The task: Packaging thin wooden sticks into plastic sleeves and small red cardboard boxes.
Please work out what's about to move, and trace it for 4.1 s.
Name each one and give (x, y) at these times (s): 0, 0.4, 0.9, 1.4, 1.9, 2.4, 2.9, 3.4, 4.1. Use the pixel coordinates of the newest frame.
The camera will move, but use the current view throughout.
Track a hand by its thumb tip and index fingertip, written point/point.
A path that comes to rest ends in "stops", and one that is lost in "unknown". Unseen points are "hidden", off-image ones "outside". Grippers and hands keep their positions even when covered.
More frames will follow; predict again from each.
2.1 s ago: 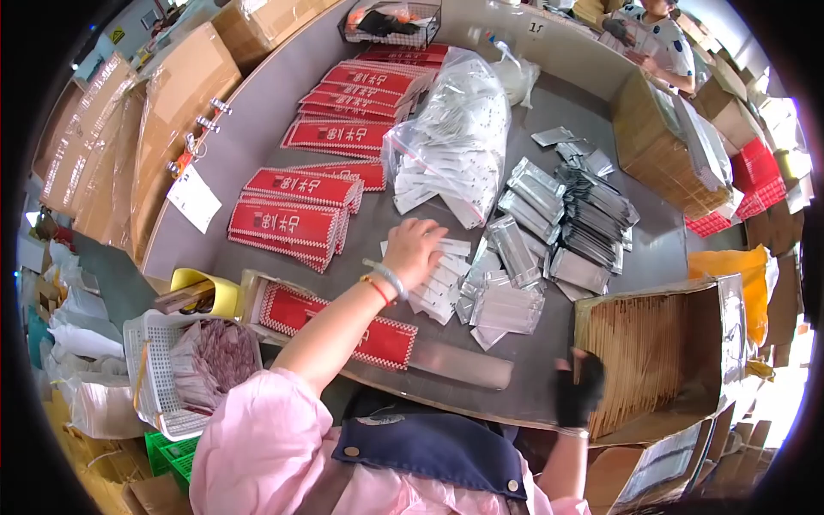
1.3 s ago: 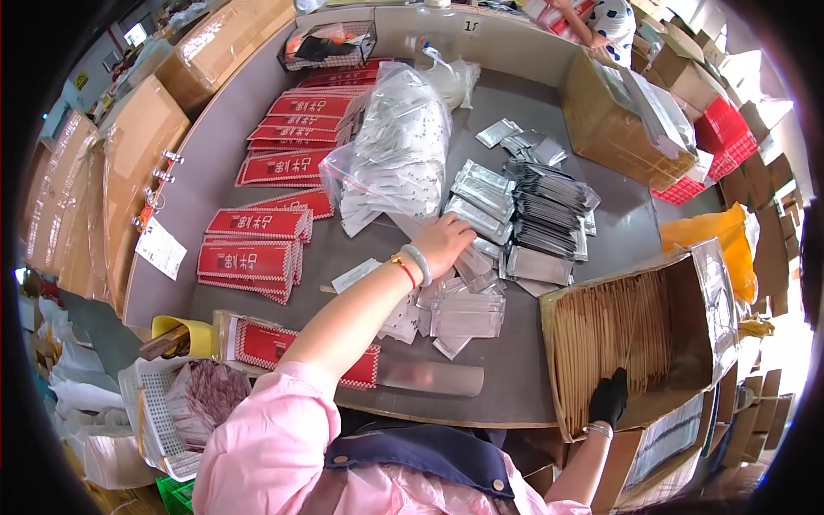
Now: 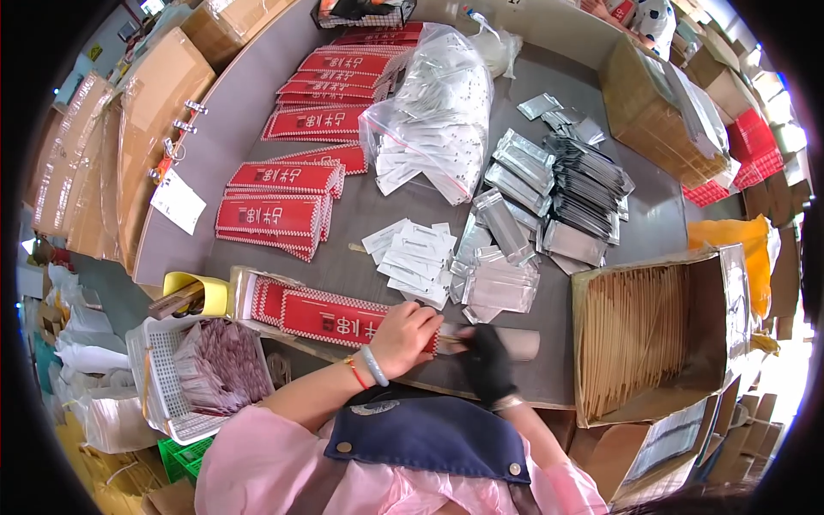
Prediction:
flat metal blade: (505, 342) (490, 337) (485, 352) (461, 351) (461, 351) (461, 351) (461, 351) (489, 353) (483, 352)
red printed sleeve: (354, 323) (324, 280) (269, 205) (269, 205) (269, 205) (269, 205) (269, 205) (269, 205) hidden
red printed sleeve: hidden (300, 317) (327, 318) (328, 317) (328, 317) (328, 317) (335, 324) (355, 326) (266, 206)
pair of wooden sticks: hidden hidden hidden hidden hidden (641, 321) (442, 343) hidden hidden
silver foil packet: hidden hidden hidden hidden (505, 294) (465, 348) (442, 353) hidden hidden
left hand: (428, 356)/(441, 318) (398, 320)/(399, 318) (411, 339)/(383, 284) (410, 263)/(409, 237) (481, 299)/(485, 286) (435, 354)/(438, 340) (412, 365)/(423, 327) (421, 361)/(437, 350) (410, 336)/(381, 281)
right hand: (454, 351)/(464, 336) (488, 360)/(508, 328) (478, 373)/(494, 340) (513, 338)/(527, 319) (615, 365)/(623, 362) (631, 371)/(633, 364) (482, 354)/(481, 348) (458, 374)/(470, 336) (475, 371)/(492, 338)

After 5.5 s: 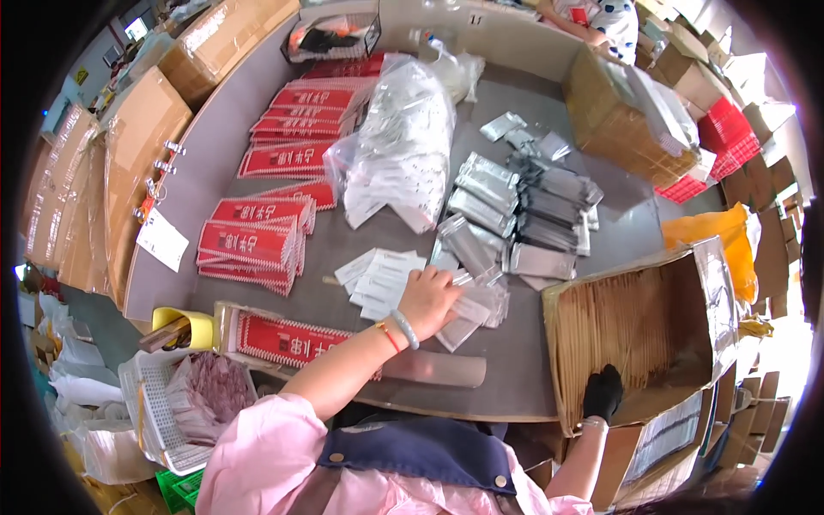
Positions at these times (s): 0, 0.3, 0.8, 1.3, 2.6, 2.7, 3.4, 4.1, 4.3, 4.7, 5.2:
flat metal blade: (434, 368) (434, 368) (434, 368) (461, 365) (404, 372) (393, 366) (421, 374) stops
red printed sleeve: (306, 346) (306, 346) (306, 349) (331, 353) (228, 294) stops
red printed sleeve: hidden hidden hidden hidden (302, 346) (305, 346) (305, 346) (305, 346) (301, 350) (322, 352) (329, 353)
pair of wooden sticks: hidden (627, 326) (437, 365) hidden hidden hidden hidden hidden hidden hidden hidden
pair of wooden sticks: hidden hidden hidden hidden hidden hidden hidden (499, 338) (438, 374) (431, 363) hidden
silver foil packet: (469, 309) (469, 311) (440, 374) hidden hidden hidden hidden hidden hidden hidden hidden
silver foil packet: hidden hidden hidden hidden hidden hidden (480, 300) (435, 374) (435, 374) (430, 366) hidden
small white packet: hidden (453, 313) (421, 374) hidden hidden hidden hidden hidden hidden hidden hidden
left hand: (451, 318)/(459, 297) (445, 339)/(448, 322) (388, 381)/(391, 345) (414, 372)/(425, 351) (377, 360)/(346, 313) (374, 339)/(363, 304) (460, 313)/(463, 300) (402, 380)/(402, 346) (377, 387)/(380, 349) (395, 382)/(399, 342) (403, 374)/(416, 344)
right hand: (595, 376)/(600, 374) (606, 378)/(609, 372) (483, 378)/(480, 370) (425, 379)/(442, 349) (392, 388)/(403, 353) (412, 382)/(422, 352) (590, 370)/(596, 372) (541, 372)/(540, 358) (474, 385)/(474, 371) (457, 369)/(459, 360) (414, 376)/(424, 352)

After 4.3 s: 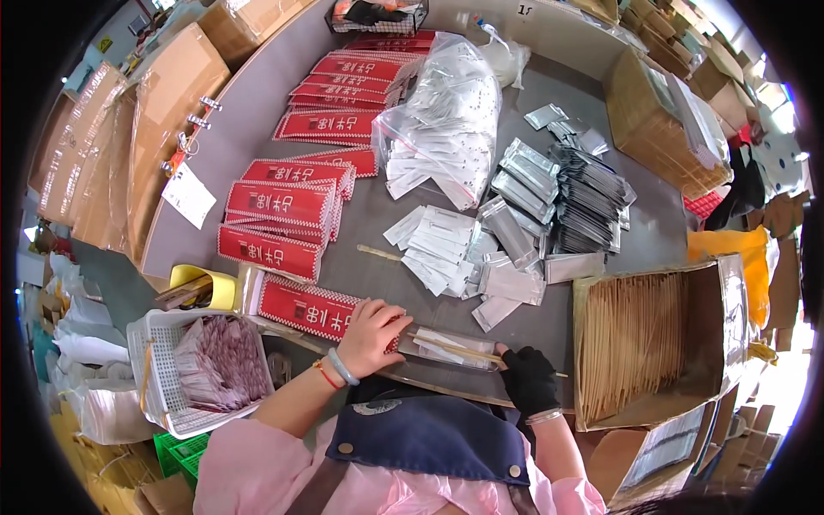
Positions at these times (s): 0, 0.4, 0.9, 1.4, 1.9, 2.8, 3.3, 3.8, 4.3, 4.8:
flat metal blade: (451, 350) (451, 350) (451, 350) (515, 323) (477, 344) (436, 341) (454, 347) stops
red printed sleeve: (327, 314) (349, 318) (355, 320) (291, 208) (273, 231) stops
red printed sleeve: hidden hidden hidden (363, 323) (326, 311) stops
pair of wooden sticks: hidden hidden hidden hidden hidden hidden hidden hidden (620, 333) (560, 310)
left hand: (402, 359)/(410, 319) (421, 355)/(431, 315) (430, 348)/(447, 318) (374, 263)/(379, 242) (407, 332)/(381, 285) (417, 294)/(411, 258) (442, 228)/(439, 214) (477, 290)/(476, 280) (485, 299)/(498, 274) (488, 297)/(496, 276)
right hand: (499, 366)/(500, 352) (483, 348)/(487, 339) (441, 351)/(454, 327) (514, 349)/(534, 324) (479, 366)/(496, 334) (449, 351)/(463, 320) (607, 371)/(618, 369) (612, 372)/(615, 370) (591, 355)/(589, 352) (539, 339)/(536, 334)

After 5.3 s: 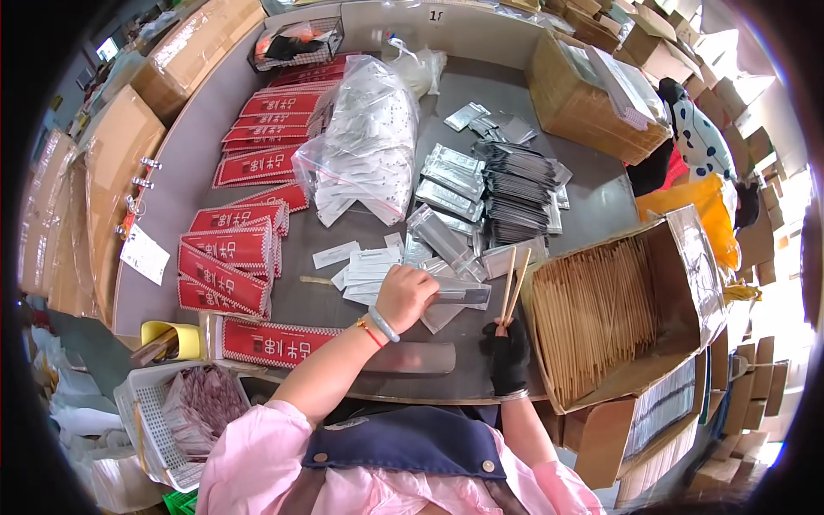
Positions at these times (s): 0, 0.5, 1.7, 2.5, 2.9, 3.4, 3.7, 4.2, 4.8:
flat metal blade: (411, 358) (411, 358) (430, 332) (416, 361) (379, 354) (404, 352) stops
red printed sleeve: (286, 346) (284, 345) (288, 295) (224, 247) stops
red printed sleeve: hidden hidden (254, 340) (283, 349) stops
pair of wooden sticks: (512, 288) (418, 351) hidden hidden hidden hidden hidden hidden hidden
pair of wooden sticks: hidden hidden hidden hidden hidden hidden hidden (426, 353) (396, 347)
silver foil packet: (460, 295) (419, 361) hidden hidden hidden hidden hidden hidden hidden
silver foil packet: hidden hidden hidden hidden hidden (464, 291) (463, 291) (422, 359) (404, 355)
small white packet: (423, 330) (391, 360) hidden hidden hidden hidden hidden hidden hidden
left hand: (433, 295)/(432, 293) (368, 369)/(365, 334) (374, 330)/(371, 325) (367, 357)/(330, 309) (370, 309)/(356, 274) (425, 288)/(422, 278) (441, 299)/(443, 285) (373, 372)/(371, 335) (370, 375)/(366, 333)
right hand: (498, 326)/(495, 321) (468, 361)/(461, 350) (450, 360)/(465, 322) (431, 383)/(443, 349) (412, 365)/(419, 327) (575, 351)/(585, 348) (575, 351)/(583, 345) (484, 360)/(477, 349) (442, 355)/(433, 348)

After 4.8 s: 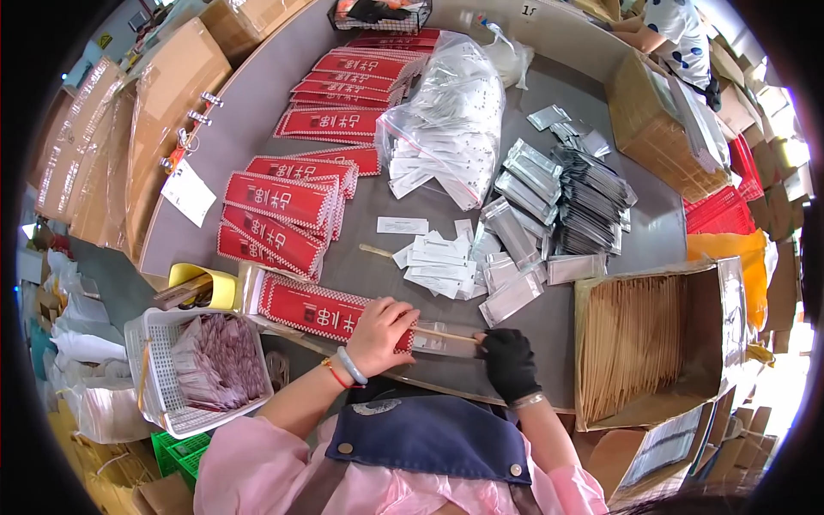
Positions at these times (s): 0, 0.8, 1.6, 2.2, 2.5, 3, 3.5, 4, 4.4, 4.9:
flat metal blade: (451, 341) (451, 341) (487, 341) (436, 343) (444, 343) (473, 349) stops
red printed sleeve: (332, 315) (357, 321) (279, 191) (279, 191) (280, 189) (335, 94) (344, 82) stops
stack of red sleeves: (282, 214) (282, 214) (282, 214) (282, 214) (278, 206) (332, 113) (337, 102) stops
small white packet: hidden hidden hidden hidden hidden hidden hidden (437, 245) (464, 268) (497, 296)
left hand: (409, 358)/(417, 315) (428, 354)/(441, 315) (391, 317)/(379, 270) (404, 335)/(379, 283) (325, 260)/(297, 200) (380, 144)/(356, 97) (384, 243)/(386, 223) (424, 251)/(426, 239) (487, 296)/(487, 287) (480, 297)/(489, 280)
right hand: (484, 351)/(477, 342) (471, 344)/(476, 332) (486, 363)/(508, 332) (432, 365)/(447, 329) (472, 350)/(489, 322) (511, 356)/(526, 335) (599, 372)/(616, 365) (601, 372)/(606, 370) (608, 371)/(616, 366) (534, 349)/(530, 346)

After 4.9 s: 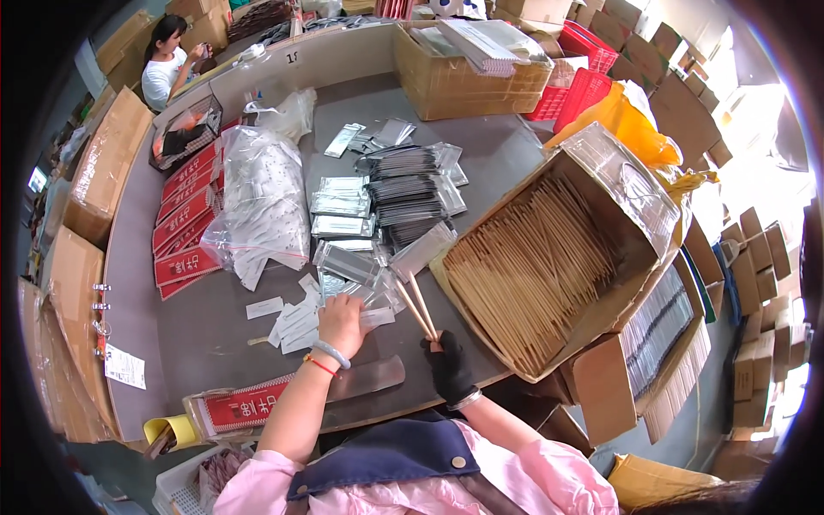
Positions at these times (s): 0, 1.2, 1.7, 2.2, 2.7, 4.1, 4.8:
flat metal blade: (367, 379) (367, 379) (375, 353) (372, 373) stops
red printed sleeve: (261, 404) (277, 403) (230, 371) (186, 327) stops
pair of wooden sticks: (417, 309) (357, 376) hidden hidden hidden hidden hidden
silver foil packet: (369, 313) (364, 382) hidden hidden hidden hidden hidden
silver foil packet: hidden hidden hidden hidden hidden (358, 272) (374, 353)
left hand: (365, 327)/(361, 310) (349, 401)/(337, 366) (282, 375)/(282, 370) (330, 390)/(281, 362) (332, 393)/(283, 362) (348, 289)/(346, 267) (358, 361)/(347, 353)
right hand: (433, 343)/(429, 342) (379, 381)/(377, 367) (393, 375)/(389, 338) (386, 390)/(381, 359) (379, 399)/(371, 366) (532, 321)/(537, 316) (533, 319)/(537, 311)

